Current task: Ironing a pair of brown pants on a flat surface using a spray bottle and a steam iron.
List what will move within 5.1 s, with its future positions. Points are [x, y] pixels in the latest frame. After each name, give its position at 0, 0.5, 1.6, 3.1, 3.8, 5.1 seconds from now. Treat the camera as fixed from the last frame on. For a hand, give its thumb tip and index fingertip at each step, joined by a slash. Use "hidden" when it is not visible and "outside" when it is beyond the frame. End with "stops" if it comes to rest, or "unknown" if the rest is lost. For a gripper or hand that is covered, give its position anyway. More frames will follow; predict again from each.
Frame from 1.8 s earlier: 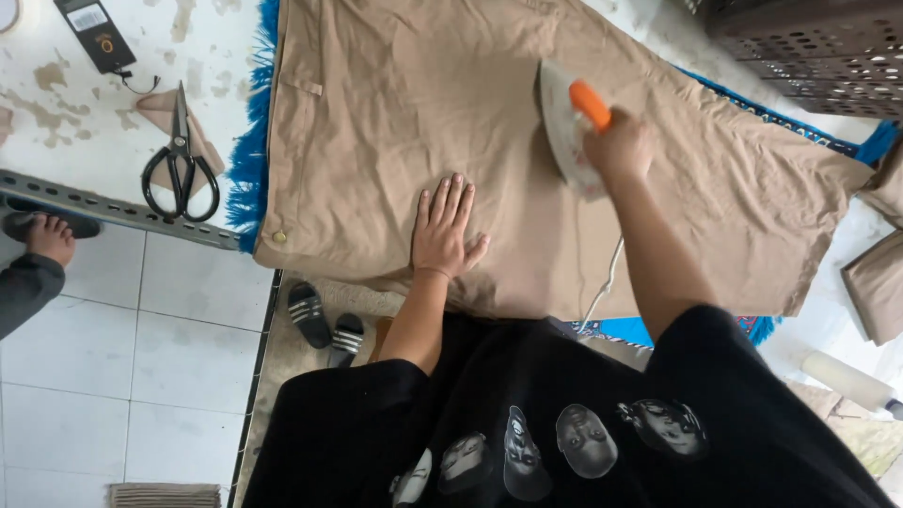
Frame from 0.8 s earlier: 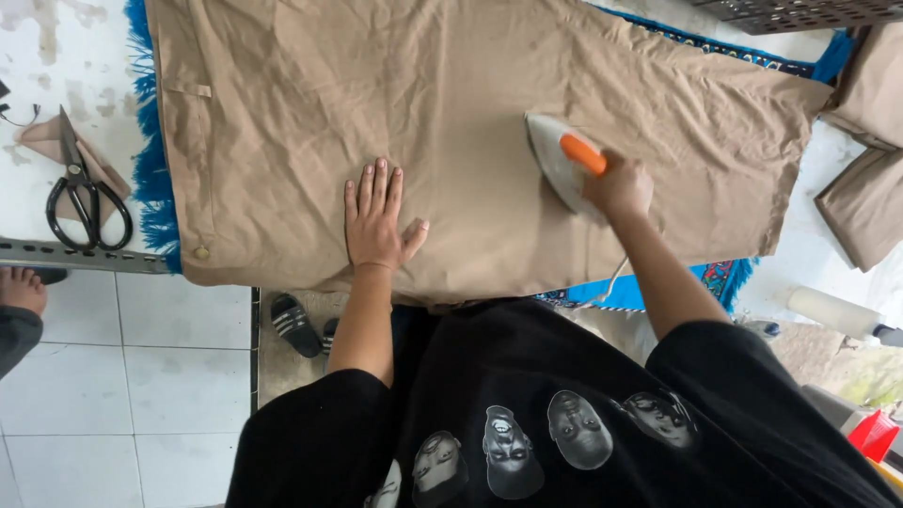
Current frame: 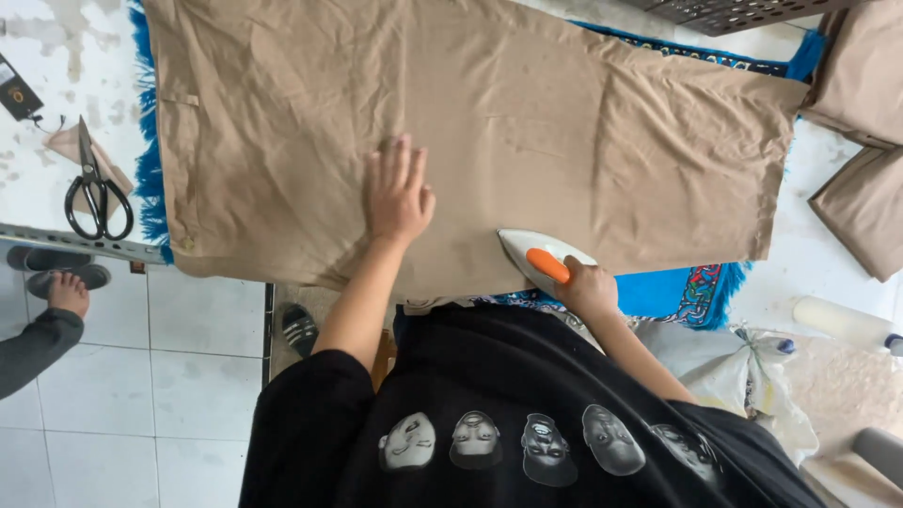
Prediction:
white iron with orange handle: [545, 264] [548, 200] [560, 84] [541, 78] [543, 105] [526, 222]
left hand: [426, 184]/[421, 147] [528, 60]/[543, 35] [426, 209]/[404, 170] [398, 221]/[385, 175] stops
right hand: [554, 282]/[569, 273] [560, 216]/[575, 206] [570, 98]/[583, 77] [559, 35]/[565, 54] [559, 71]/[561, 100] [534, 215]/[545, 232]

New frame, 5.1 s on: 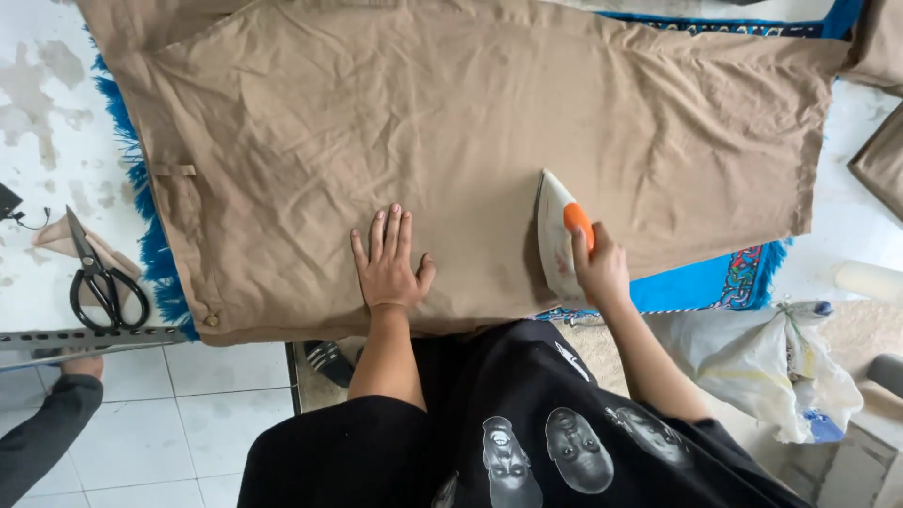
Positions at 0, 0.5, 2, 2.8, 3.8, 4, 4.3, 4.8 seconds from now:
white iron with orange handle: [566, 237] [618, 87] [630, 117] [627, 136] [675, 97] [669, 123] [635, 247] [676, 99]
right hand: [575, 229]/[586, 243] [648, 26]/[643, 62] [656, 74]/[651, 100] [638, 107]/[645, 131] [688, 69]/[690, 102] [680, 86]/[676, 114] [646, 227]/[642, 261] [719, 39]/[704, 85]

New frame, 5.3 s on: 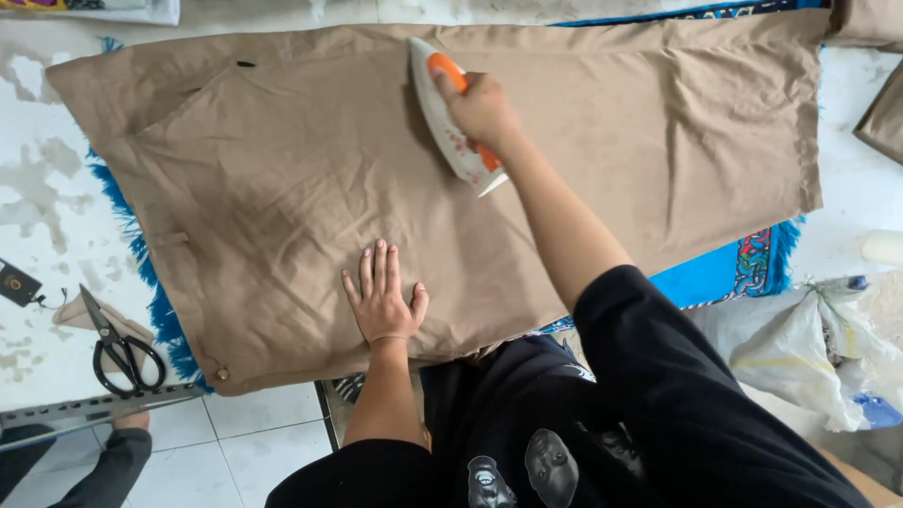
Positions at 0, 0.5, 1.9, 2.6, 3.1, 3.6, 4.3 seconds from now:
white iron with orange handle: [453, 117] [647, 117] [505, 111] [506, 118] [506, 89] [496, 159] [491, 121]
right hand: [435, 67]/[455, 110] [676, 58]/[670, 101] [501, 60]/[510, 100] [503, 61]/[514, 105] [508, 28]/[516, 53] [489, 112]/[505, 148] [486, 74]/[502, 91]

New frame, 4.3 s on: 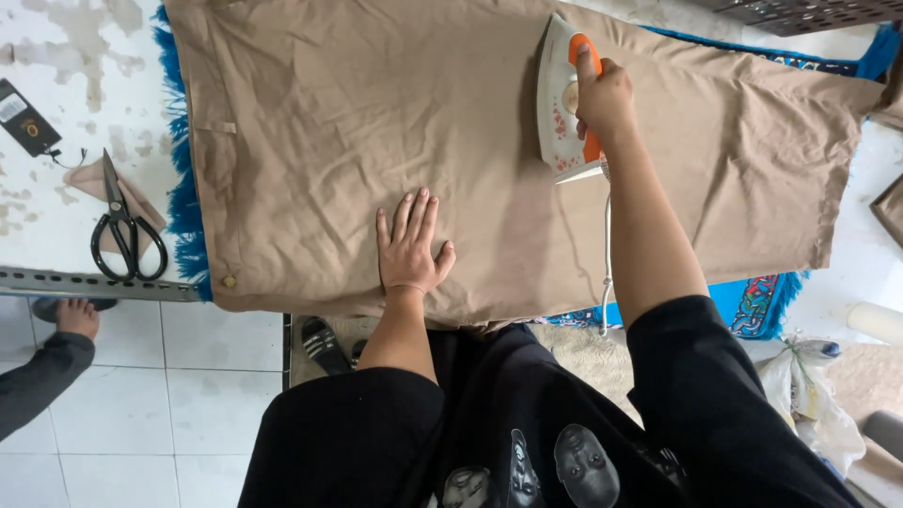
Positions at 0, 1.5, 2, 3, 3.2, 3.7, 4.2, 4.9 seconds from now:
white iron with orange handle: [567, 102] [561, 163] [560, 112] [542, 148] [524, 106] [523, 101] [529, 107] [559, 112]
right hand: [583, 51]/[584, 76] [573, 132]/[574, 171] [574, 66]/[577, 115] [551, 115]/[553, 154] [527, 60]/[545, 106] [533, 43]/[542, 93] [541, 58]/[547, 108] [579, 58]/[578, 76]

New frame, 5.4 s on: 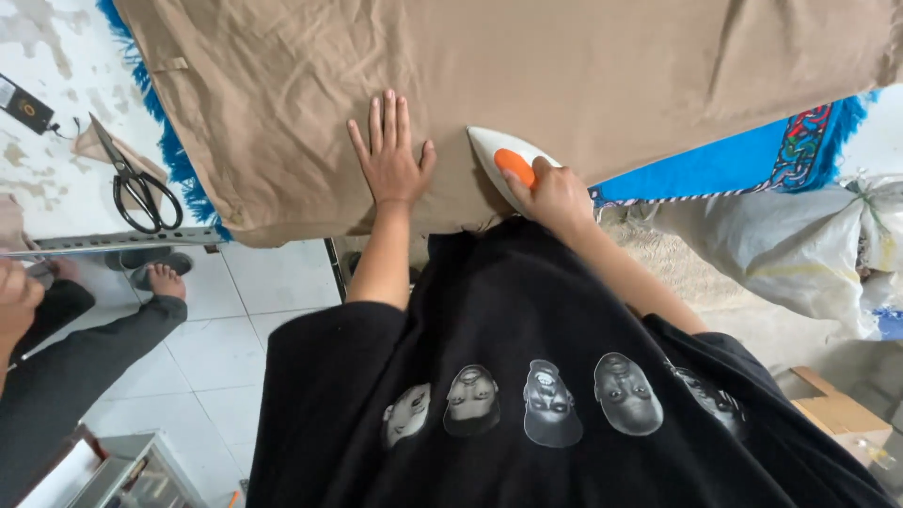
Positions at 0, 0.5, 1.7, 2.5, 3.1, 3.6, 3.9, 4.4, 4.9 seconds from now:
white iron with orange handle: [514, 168] [660, 105] [581, 147] [674, 114] outside outside outside [774, 94] [780, 75]
left hand: [427, 142]/[401, 99] [495, 231]/[419, 241] [468, 253]/[460, 264] [556, 213]/[534, 182] [574, 179]/[540, 149] [573, 175]/[539, 146] [581, 153]/[538, 134] outside outside
right hand: [507, 173]/[539, 184] [657, 118]/[670, 105] [564, 157]/[600, 143] [680, 119]/[689, 99] outside outside outside [785, 122]/[783, 92] [787, 102]/[788, 89]

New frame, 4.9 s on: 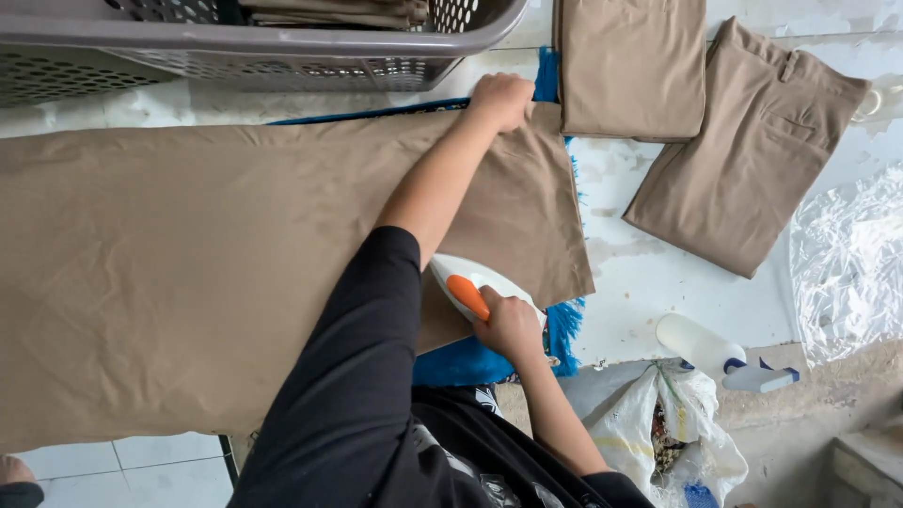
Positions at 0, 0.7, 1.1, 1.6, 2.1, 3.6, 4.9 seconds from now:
white iron with orange handle: [477, 295] [533, 202] [472, 192] [488, 210] [528, 259] [373, 291] [403, 173]
left hand: [509, 103]/[520, 109] [410, 179]/[413, 153] [398, 165]/[395, 126] [386, 175]/[373, 134] [352, 363]/[326, 333] [249, 326]/[223, 304] [265, 290]/[227, 260]
right hand: [485, 318]/[487, 306] [539, 211]/[550, 200] [484, 210]/[498, 189] [498, 220]/[498, 206] [544, 266]/[559, 246] [381, 312]/[396, 288] [416, 187]/[432, 163]

